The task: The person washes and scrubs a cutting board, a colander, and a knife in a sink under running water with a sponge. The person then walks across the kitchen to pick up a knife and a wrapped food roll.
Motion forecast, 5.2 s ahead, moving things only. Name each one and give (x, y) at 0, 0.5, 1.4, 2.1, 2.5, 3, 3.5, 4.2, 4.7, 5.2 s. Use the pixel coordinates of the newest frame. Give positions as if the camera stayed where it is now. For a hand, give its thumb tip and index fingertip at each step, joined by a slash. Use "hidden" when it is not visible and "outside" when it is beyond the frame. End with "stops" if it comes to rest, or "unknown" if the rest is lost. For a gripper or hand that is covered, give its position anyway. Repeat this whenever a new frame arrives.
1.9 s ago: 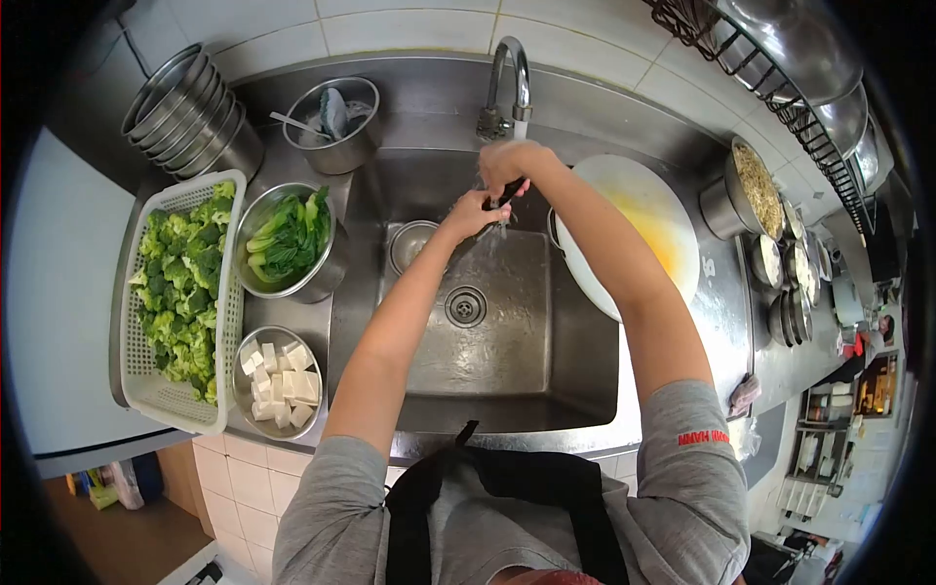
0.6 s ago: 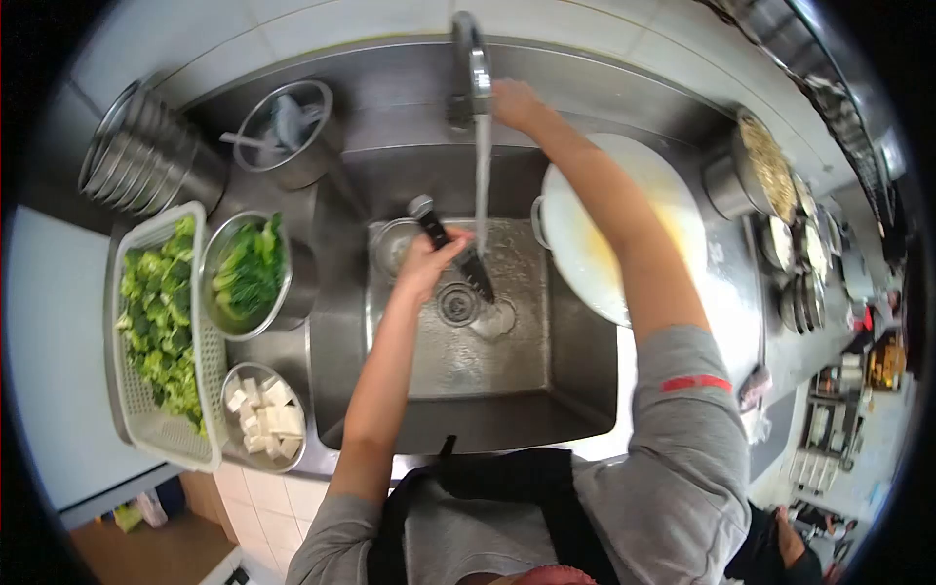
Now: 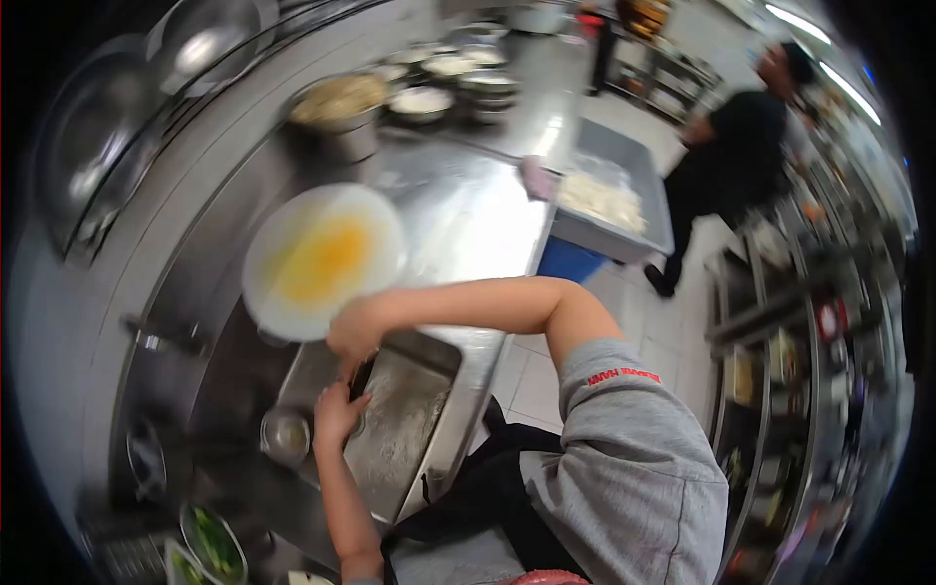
black-handled kitchen knife: (358, 380) (617, 366) hidden hidden (733, 350) (744, 303) hidden hidden hidden (733, 231)
left hand: (366, 394)/(351, 391) (619, 381)/(609, 356) (551, 373)/(540, 374) (683, 278)/(676, 278) (660, 266)/(651, 267) (661, 211)/(655, 212) (703, 176)/(699, 176) (699, 162)/(695, 160) (787, 197)/(786, 198) (817, 239)/(817, 240)
right hand: (352, 375)/(360, 350) (639, 375)/(626, 360) (669, 490)/(669, 496) (694, 429)/(697, 433) (730, 355)/(734, 358) (743, 300)/(744, 304) (732, 278)/(735, 282) (743, 251)/(744, 253) (730, 235)/(729, 237) (727, 217)/(724, 218)

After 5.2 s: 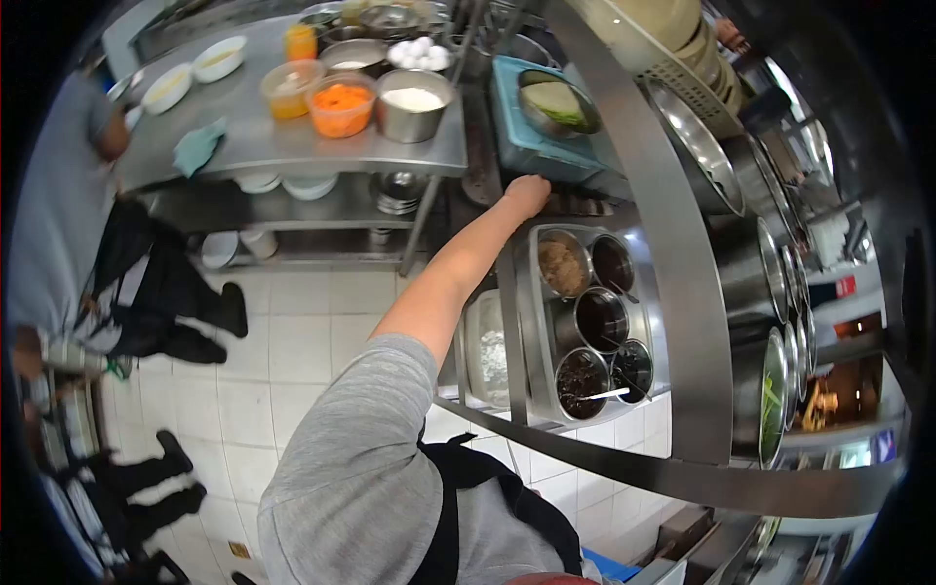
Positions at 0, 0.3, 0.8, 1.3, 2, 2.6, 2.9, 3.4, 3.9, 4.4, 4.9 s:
black-handled kitchen knife: (515, 462) (493, 474) (487, 481) (438, 455) (438, 462) (511, 237) (536, 197) hidden hidden hidden hidden
patterned knife sheath: (576, 205) (577, 203) (395, 281) (323, 397) (368, 391) (545, 232) (563, 199) hidden hidden hidden hidden
left hand: (546, 196)/(539, 192) (551, 202)/(548, 197) (392, 318)/(398, 316) (347, 388)/(348, 389) (405, 417)/(402, 413) (364, 330)/(371, 319) (349, 334)/(354, 329) (388, 366)/(392, 360) (486, 466)/(485, 461) (575, 441)/(570, 432) (675, 498)/(673, 496)
right hand: (512, 492)/(517, 497) (495, 494)/(499, 501) (492, 497)/(500, 498) (469, 498)/(475, 486) (460, 490)/(467, 458) (528, 213)/(543, 213) (543, 183)/(546, 189) (483, 479)/(498, 459) outside outside outside

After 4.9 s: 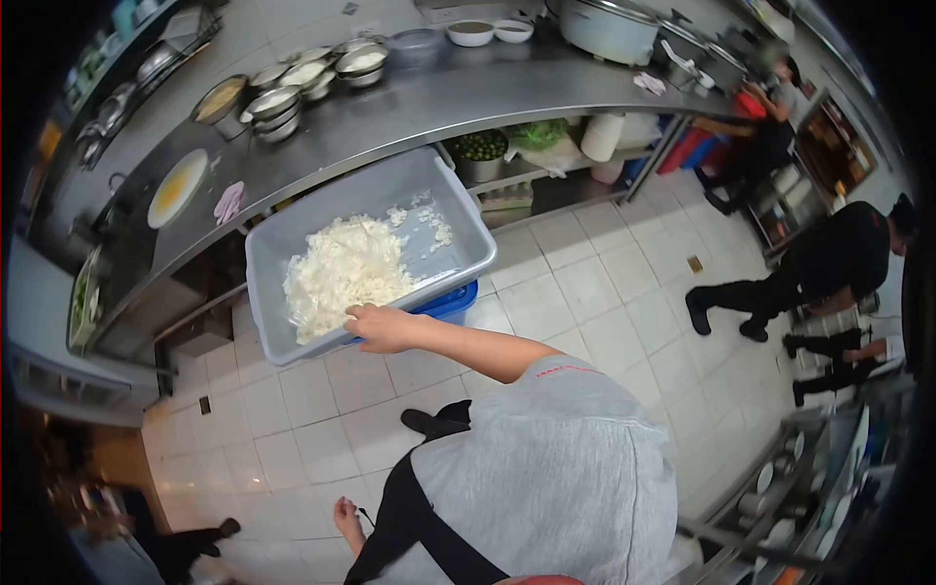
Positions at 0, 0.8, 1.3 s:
left hand: (345, 497)/(343, 493) (204, 413)/(205, 410) (153, 312)/(154, 303)
right hand: (364, 344)/(352, 327) (190, 323)/(190, 307) (201, 212)/(201, 202)

